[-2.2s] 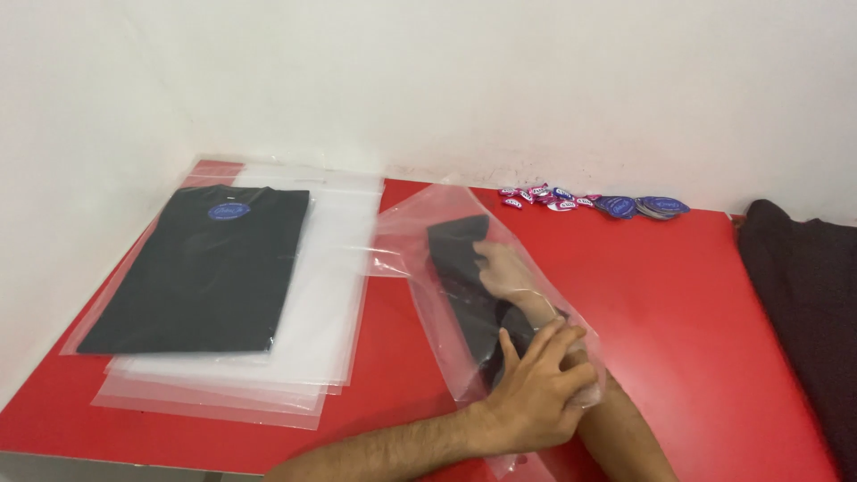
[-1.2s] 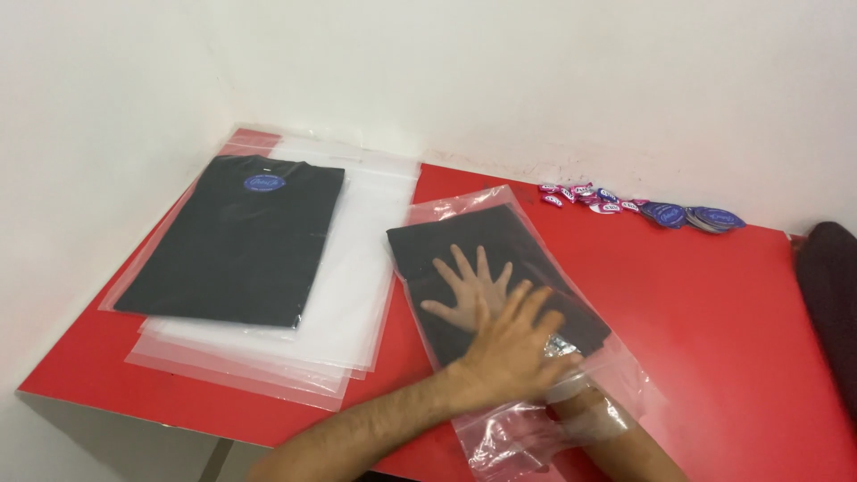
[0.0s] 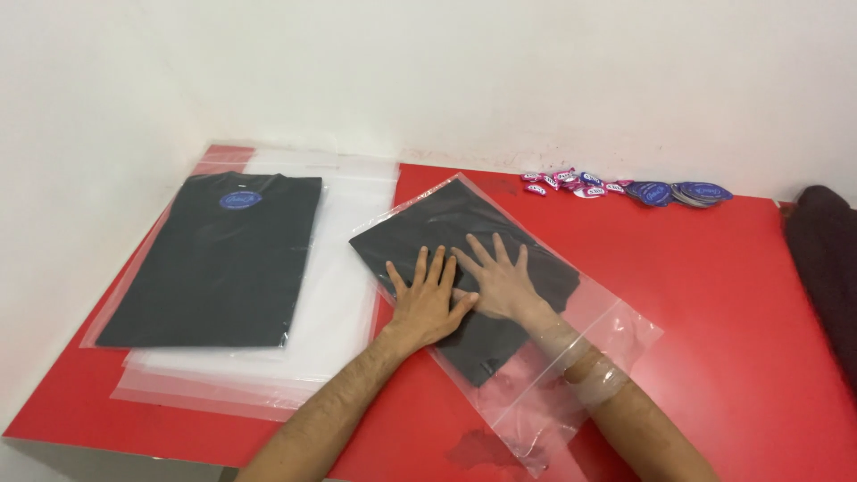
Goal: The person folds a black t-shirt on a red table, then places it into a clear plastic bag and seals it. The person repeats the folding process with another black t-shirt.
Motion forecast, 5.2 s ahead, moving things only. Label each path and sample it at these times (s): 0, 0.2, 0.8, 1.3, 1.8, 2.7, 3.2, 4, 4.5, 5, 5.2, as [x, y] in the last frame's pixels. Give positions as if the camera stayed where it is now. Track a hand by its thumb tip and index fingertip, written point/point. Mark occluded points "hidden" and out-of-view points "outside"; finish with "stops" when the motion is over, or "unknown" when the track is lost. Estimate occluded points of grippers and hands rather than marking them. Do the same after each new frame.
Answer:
folded black t-shirt: [466, 274] [457, 268] [473, 298] [494, 316] [494, 303] [491, 320] [484, 316] [499, 312] [503, 314] [493, 314] [492, 314]
clear plastic bag: [501, 311] [494, 305] [507, 314] [532, 322] [529, 306] [530, 324] [524, 317] [538, 313] [531, 316] [525, 318] [524, 318]
blue oval brand tag: hidden hidden hidden hidden [660, 189] [673, 262] [667, 295] [667, 292] [574, 309] [558, 305] [557, 307]
left hand: [476, 293]/[454, 262] [469, 290]/[450, 258] [492, 312]/[474, 286] [508, 306]/[474, 271] [542, 280]/[523, 246] [541, 286]/[528, 254] [577, 323]/[577, 304] [578, 304]/[581, 299] [569, 285]/[573, 283] [520, 293]/[523, 283] [519, 294]/[523, 284]
right hand: [449, 295]/[455, 254] [446, 282]/[445, 244] [571, 311]/[573, 269] [701, 251]/[693, 244] [653, 197]/[650, 214] [690, 275]/[694, 273] [689, 293]/[680, 282] [677, 285]/[674, 273] [577, 300]/[569, 280] [562, 305]/[565, 289] [564, 304]/[568, 293]

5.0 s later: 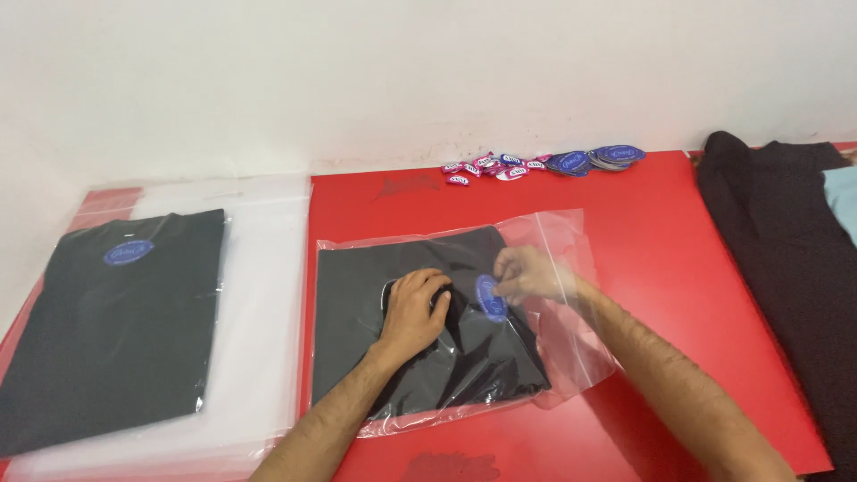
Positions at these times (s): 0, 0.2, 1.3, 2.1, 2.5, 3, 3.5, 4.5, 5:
left hand: [447, 294]/[450, 282] [446, 296]/[450, 284] [480, 318]/[462, 278] [444, 270]/[441, 246] [479, 278]/[467, 243] [496, 263]/[482, 238] [495, 250]/[486, 233] [538, 247]/[544, 232] [552, 258]/[545, 232]
right hand: [494, 296]/[496, 278] [496, 294]/[500, 282] [614, 244]/[611, 237] [480, 261]/[485, 235] [543, 269]/[544, 246] [546, 272]/[549, 245] [548, 271]/[549, 245] [552, 277]/[544, 252] [564, 315]/[551, 281]

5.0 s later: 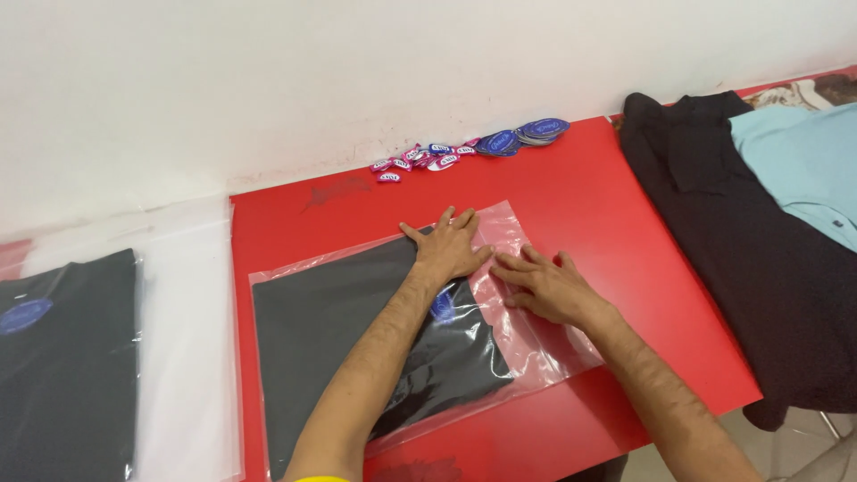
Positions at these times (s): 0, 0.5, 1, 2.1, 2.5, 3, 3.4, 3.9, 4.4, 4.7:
left hand: [486, 246]/[478, 220] [494, 245]/[479, 210] [533, 320]/[496, 260] [533, 320]/[495, 265] [529, 311]/[495, 256] [522, 305]/[495, 256] [498, 262]/[485, 227] [483, 221]/[482, 217] [491, 223]/[484, 223] [489, 227]/[480, 213]
right hand: [505, 301]/[489, 269] [558, 386]/[551, 375] [546, 399]/[548, 369] [544, 364]/[538, 345] [549, 362]/[535, 345] [544, 359]/[529, 344] [541, 350]/[533, 329] [506, 300]/[503, 277] [498, 275]/[494, 247] [496, 268]/[491, 240]

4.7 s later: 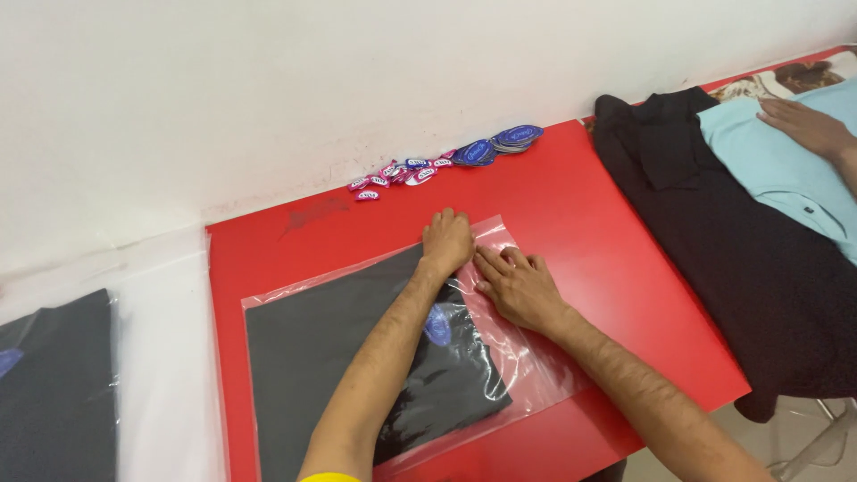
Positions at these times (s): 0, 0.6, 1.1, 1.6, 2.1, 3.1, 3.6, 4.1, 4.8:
folded black t-shirt: [371, 360] [370, 361] [371, 366] [376, 374] [387, 380] [449, 359] [458, 356] [459, 365] [294, 395]
clear plastic bag: [407, 347] [407, 347] [408, 352] [415, 363] [424, 364] [439, 338] [446, 332] [446, 344] [273, 390]
blue oval brand tag: [437, 324] [437, 324] [437, 324] [437, 324] [437, 324] [416, 285] [425, 280] [425, 282] [273, 309]
left hand: [471, 240]/[461, 226] [474, 235]/[463, 227] [470, 236]/[462, 227] [477, 233]/[464, 221] [518, 302]/[484, 249] [392, 252]/[368, 236] [393, 252]/[371, 235] [376, 351]/[350, 355] [191, 378]/[179, 364]
right hand: [479, 282]/[473, 254] [504, 335]/[493, 298] [542, 397]/[525, 360] [566, 433]/[556, 392] [549, 419]/[548, 366] [415, 239]/[429, 218] [439, 231]/[446, 216] [501, 299]/[519, 286] [355, 338]/[343, 296]

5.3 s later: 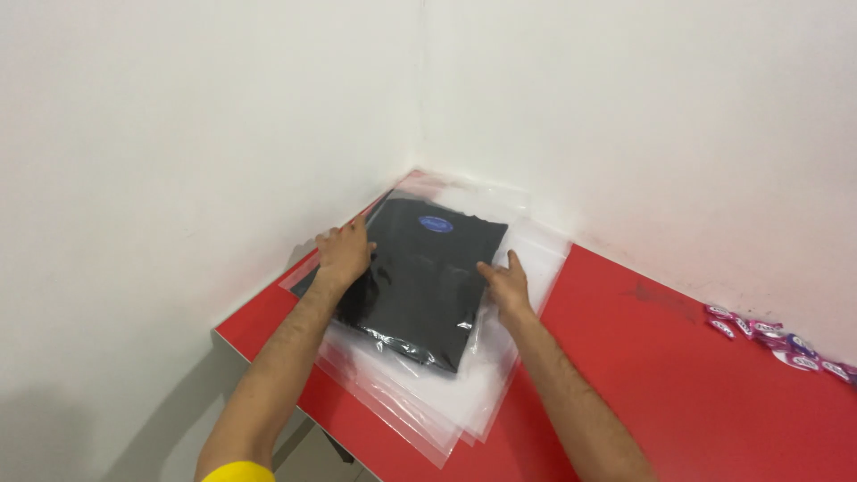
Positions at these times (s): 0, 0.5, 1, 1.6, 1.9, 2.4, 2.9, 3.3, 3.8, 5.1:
folded black t-shirt: [418, 278] [410, 265] [403, 256] [465, 286] stops
clear plastic bag: [424, 265] [417, 251] [411, 245] [562, 299] stops
blue oval brand tag: [435, 224] [429, 215] [427, 208] [430, 219] stops
left hand: [374, 247]/[360, 227] [354, 276]/[334, 254] [344, 262]/[332, 246] [379, 267]/[352, 246] [539, 334]/[541, 301] outside outside outside [603, 435]/[609, 448] [528, 404]/[575, 392]
right hand: [476, 263]/[509, 252] [427, 300]/[464, 275] [430, 297]/[458, 267] [487, 364]/[491, 336] [702, 447]/[719, 424] outside outside outside outside outside

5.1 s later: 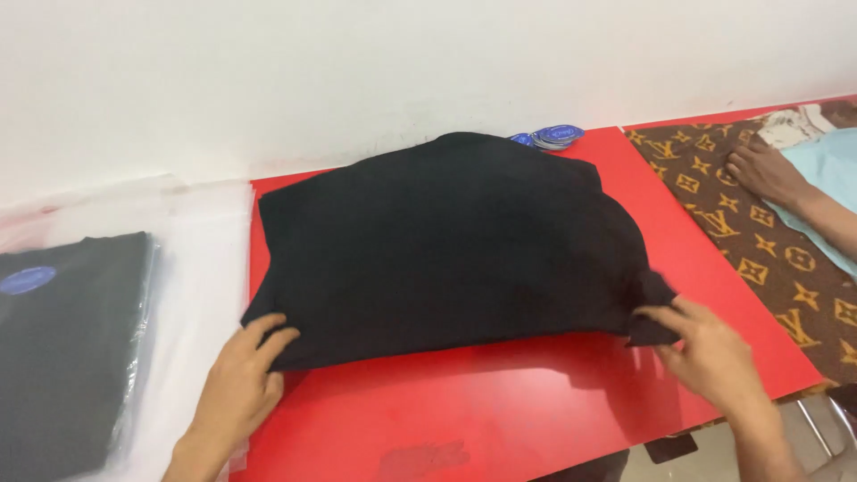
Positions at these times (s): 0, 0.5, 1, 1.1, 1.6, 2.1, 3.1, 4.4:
unfolded black t-shirt: [449, 254] [470, 282] [472, 272] [472, 268] [488, 242] [474, 266] [474, 273] [470, 253]
left hand: [262, 378]/[294, 332] [289, 417]/[300, 370] [357, 260]/[341, 234] [356, 258]/[339, 234] [440, 327]/[439, 284] [523, 387]/[533, 349] [515, 370]/[511, 366] [392, 239]/[377, 217]
right hand: [659, 343]/[637, 312] [674, 352]/[662, 349] [634, 248]/[647, 245] [640, 243]/[651, 241] [657, 297]/[673, 270] [654, 323]/[678, 285] [707, 386]/[692, 383] [564, 220]/[574, 198]

